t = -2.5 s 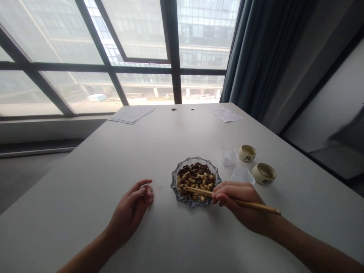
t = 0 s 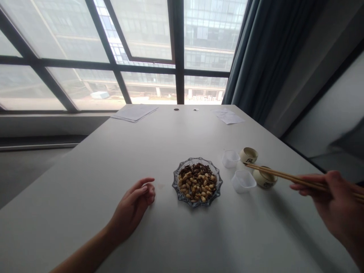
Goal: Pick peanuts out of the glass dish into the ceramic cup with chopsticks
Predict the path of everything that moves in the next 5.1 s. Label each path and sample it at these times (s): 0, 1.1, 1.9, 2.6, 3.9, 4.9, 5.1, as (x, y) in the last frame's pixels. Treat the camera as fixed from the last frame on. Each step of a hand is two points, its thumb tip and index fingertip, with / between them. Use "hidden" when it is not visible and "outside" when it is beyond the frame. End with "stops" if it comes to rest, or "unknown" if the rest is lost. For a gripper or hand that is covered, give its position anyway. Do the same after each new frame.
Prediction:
pair of wooden chopsticks: (304, 182) (304, 192) (236, 197) (238, 196) (260, 202) (232, 193) (230, 190)
right hand: (320, 172)/(303, 178) (293, 174)/(277, 181) (214, 191)/(222, 208) (219, 189)/(221, 205) (241, 198)/(238, 204) (220, 189)/(217, 195) (222, 183)/(218, 189)

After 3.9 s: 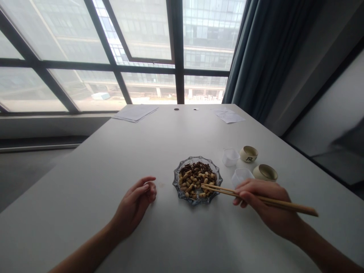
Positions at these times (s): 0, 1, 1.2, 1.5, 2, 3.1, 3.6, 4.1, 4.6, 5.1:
pair of wooden chopsticks: (259, 199) (232, 190) (229, 188) (227, 187) (251, 182) (346, 208) (247, 193) (241, 188) (235, 189) (243, 178)
right hand: (241, 195)/(237, 200) (220, 186)/(217, 192) (221, 181)/(218, 187) (222, 179)/(218, 185) (252, 172)/(246, 178) (341, 191)/(324, 193) (232, 182)/(230, 198) (219, 183)/(228, 203) (213, 186)/(223, 203) (229, 166)/(227, 181)

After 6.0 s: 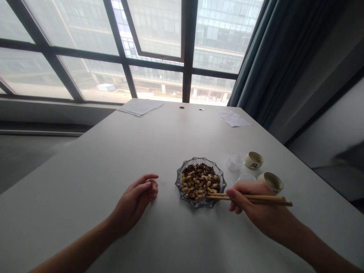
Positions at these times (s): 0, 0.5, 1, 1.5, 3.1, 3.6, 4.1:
pair of wooden chopsticks: (249, 199) (243, 192) (249, 190) (244, 195) (273, 202) (360, 219) (355, 217)
right hand: (226, 191)/(231, 210) (221, 181)/(227, 203) (227, 183)/(232, 200) (222, 186)/(230, 206) (259, 188)/(253, 192) (352, 201)/(336, 204) (345, 198)/(321, 198)

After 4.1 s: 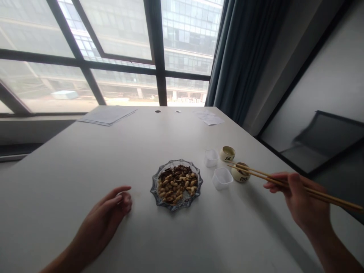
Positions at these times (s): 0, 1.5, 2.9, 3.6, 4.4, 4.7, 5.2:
pair of wooden chopsticks: (293, 187) (209, 179) (293, 176) (298, 185) (209, 175) stops
right hand: (285, 174)/(273, 177) (191, 179)/(201, 193) (303, 165)/(293, 172) (286, 173)/(283, 177) (194, 175)/(199, 187) (194, 177)/(200, 189) (199, 174)/(202, 183)

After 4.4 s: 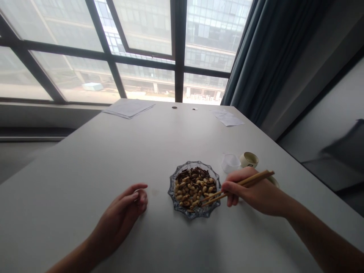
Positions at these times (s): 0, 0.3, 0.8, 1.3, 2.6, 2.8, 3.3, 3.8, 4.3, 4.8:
pair of wooden chopsticks: (239, 187) (239, 189) (239, 188) (243, 192) (338, 195) (354, 215) (323, 213) (244, 216) (249, 208) (247, 214)
right hand: (222, 185)/(225, 199) (221, 186)/(226, 201) (226, 183)/(227, 193) (229, 184)/(229, 196) (360, 192)/(348, 195) (341, 197)/(333, 202) (295, 191)/(280, 197) (221, 209)/(226, 224) (225, 198)/(231, 217) (223, 204)/(226, 220)

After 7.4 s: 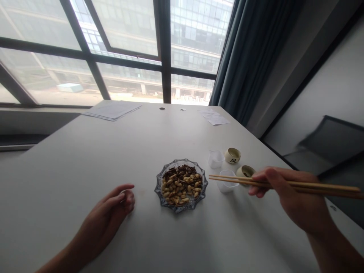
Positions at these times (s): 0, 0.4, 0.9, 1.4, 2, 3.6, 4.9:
pair of wooden chopsticks: (286, 185) (213, 180) (222, 174) (219, 177) (222, 177) (313, 175) (225, 185)
right hand: (264, 169)/(255, 178) (195, 176)/(201, 195) (202, 176)/(209, 191) (201, 177)/(207, 188) (206, 174)/(210, 184) (296, 162)/(296, 168) (206, 180)/(211, 196)

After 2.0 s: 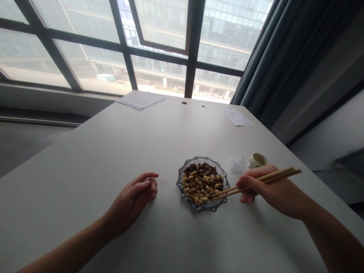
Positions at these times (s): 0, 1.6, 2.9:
pair of wooden chopsticks: (255, 184) outside (260, 195)
right hand: (237, 178)/(237, 189) (356, 186)/(355, 193) (239, 185)/(240, 203)

